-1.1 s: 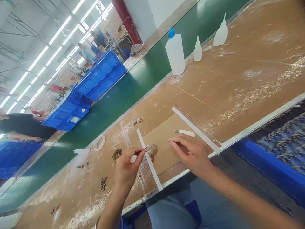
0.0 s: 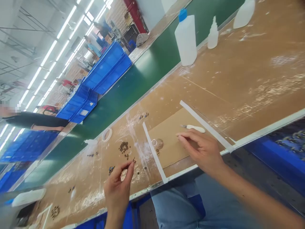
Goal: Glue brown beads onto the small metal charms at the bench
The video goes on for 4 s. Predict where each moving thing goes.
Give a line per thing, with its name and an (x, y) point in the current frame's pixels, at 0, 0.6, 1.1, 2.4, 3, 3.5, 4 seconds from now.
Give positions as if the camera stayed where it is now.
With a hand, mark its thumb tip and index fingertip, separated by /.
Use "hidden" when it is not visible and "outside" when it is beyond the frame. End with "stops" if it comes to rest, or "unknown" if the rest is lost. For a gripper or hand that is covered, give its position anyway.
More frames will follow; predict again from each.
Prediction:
small metal charm: (134, 160) (137, 175) (138, 175) (142, 180) (156, 198) (160, 203) (141, 156)
left hand: (133, 164)/(131, 162) (136, 177)/(136, 177) (136, 177)/(137, 177) (137, 184)/(137, 182) (149, 204)/(148, 201) (150, 210)/(151, 212) (136, 158)/(138, 158)
right hand: (182, 137)/(177, 137) (179, 140)/(176, 139) (180, 139)/(177, 139) (178, 169)/(169, 165) (157, 202)/(153, 203) (160, 205)/(154, 207) (171, 162)/(164, 157)

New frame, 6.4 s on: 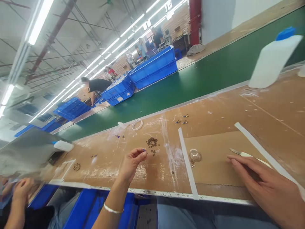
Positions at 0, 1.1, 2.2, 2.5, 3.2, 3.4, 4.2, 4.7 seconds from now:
small metal charm: (145, 151) (178, 151) (178, 147) (177, 144) (191, 150) (197, 148) (199, 147) (172, 169)
left hand: (147, 152)/(146, 151) (179, 152)/(175, 149) (180, 147)/(175, 143) (178, 148)/(173, 143) (188, 152)/(189, 150) (192, 150)/(196, 150) (192, 149)/(200, 150) (171, 172)/(170, 169)
right hand: (232, 162)/(229, 157) (239, 157)/(233, 154) (245, 158)/(236, 154) (244, 158)/(235, 154) (248, 157)/(237, 154) (247, 158)/(237, 154) (250, 157)/(238, 153) (245, 159)/(238, 154)

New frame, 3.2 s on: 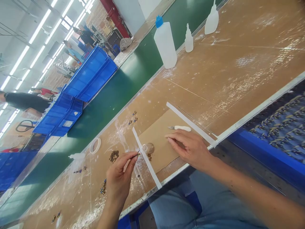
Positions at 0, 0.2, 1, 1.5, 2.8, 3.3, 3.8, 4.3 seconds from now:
small metal charm: (139, 153) (143, 149) (145, 146) (135, 179) (136, 178) (137, 177) (133, 178) (131, 212)
small brown bead: (139, 176) (139, 176) hidden hidden (139, 180) (139, 179) (136, 179) (143, 203)
left hand: (136, 158)/(138, 155) (139, 154)/(143, 151) (138, 153)/(145, 149) (134, 185)/(134, 181) (135, 183)/(139, 180) (135, 181)/(140, 179) (134, 183)/(135, 180) (137, 208)/(137, 201)
right hand: (172, 138)/(165, 139) (171, 139)/(166, 139) (173, 137)/(166, 138) (172, 140)/(166, 139) (172, 140)/(167, 140) (172, 140)/(166, 140) (173, 141)/(166, 139) (149, 202)/(145, 206)

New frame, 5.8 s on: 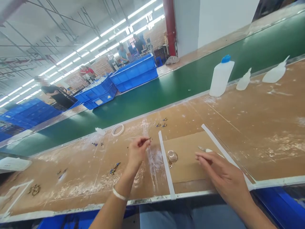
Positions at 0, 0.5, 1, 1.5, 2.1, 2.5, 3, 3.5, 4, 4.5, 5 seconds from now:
small metal charm: (150, 139) (155, 121) (154, 123) stops
left hand: (149, 141)/(150, 141) (155, 117)/(153, 116) (130, 161)/(134, 160) (132, 159)/(134, 161) (146, 180)/(151, 177) (136, 171)/(140, 168) (134, 163)/(136, 162) (137, 167)/(139, 170) (143, 179)/(143, 182) (139, 187)/(143, 183) (149, 183)/(152, 177)

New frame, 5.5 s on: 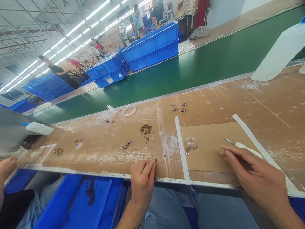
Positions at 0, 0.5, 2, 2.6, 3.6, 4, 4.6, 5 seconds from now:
small metal charm: hidden hidden hidden hidden hidden (130, 140) (166, 141) (183, 136)
left hand: (153, 164)/(157, 161) (153, 164)/(157, 162) (148, 151)/(149, 156) (148, 158)/(151, 161) (123, 149)/(125, 146) (129, 142)/(131, 142) (168, 140)/(162, 136) (185, 138)/(178, 136)

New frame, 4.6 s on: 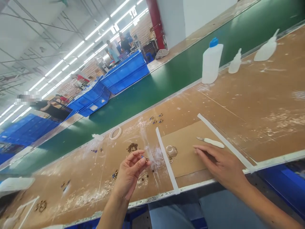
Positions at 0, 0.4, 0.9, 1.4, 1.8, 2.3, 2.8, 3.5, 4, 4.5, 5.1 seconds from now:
small metal charm: (146, 159) (159, 150) (167, 148) (171, 146) (171, 146) (149, 166) (142, 178) (142, 179) (143, 178) (143, 177) (163, 191)
small brown bead: (142, 179) (142, 179) (142, 179) (142, 179) (142, 179) (142, 179) (142, 179) (142, 181) (143, 180) (144, 178) (164, 192)
left hand: (145, 158)/(143, 155) (160, 152)/(156, 150) (166, 150)/(165, 149) (169, 148)/(171, 149) (170, 147)/(172, 148) (149, 167)/(147, 166) (139, 180)/(138, 178) (142, 181)/(141, 180) (143, 180)/(142, 181) (142, 179)/(141, 179) (160, 197)/(159, 194)
right hand: (199, 151)/(194, 148) (203, 148)/(196, 146) (204, 148)/(197, 145) (204, 148)/(197, 145) (205, 147)/(199, 145) (203, 148)/(199, 146) (202, 151)/(198, 147) (202, 151)/(197, 148) (203, 150)/(197, 148) (204, 151)/(198, 147) (198, 181)/(192, 179)

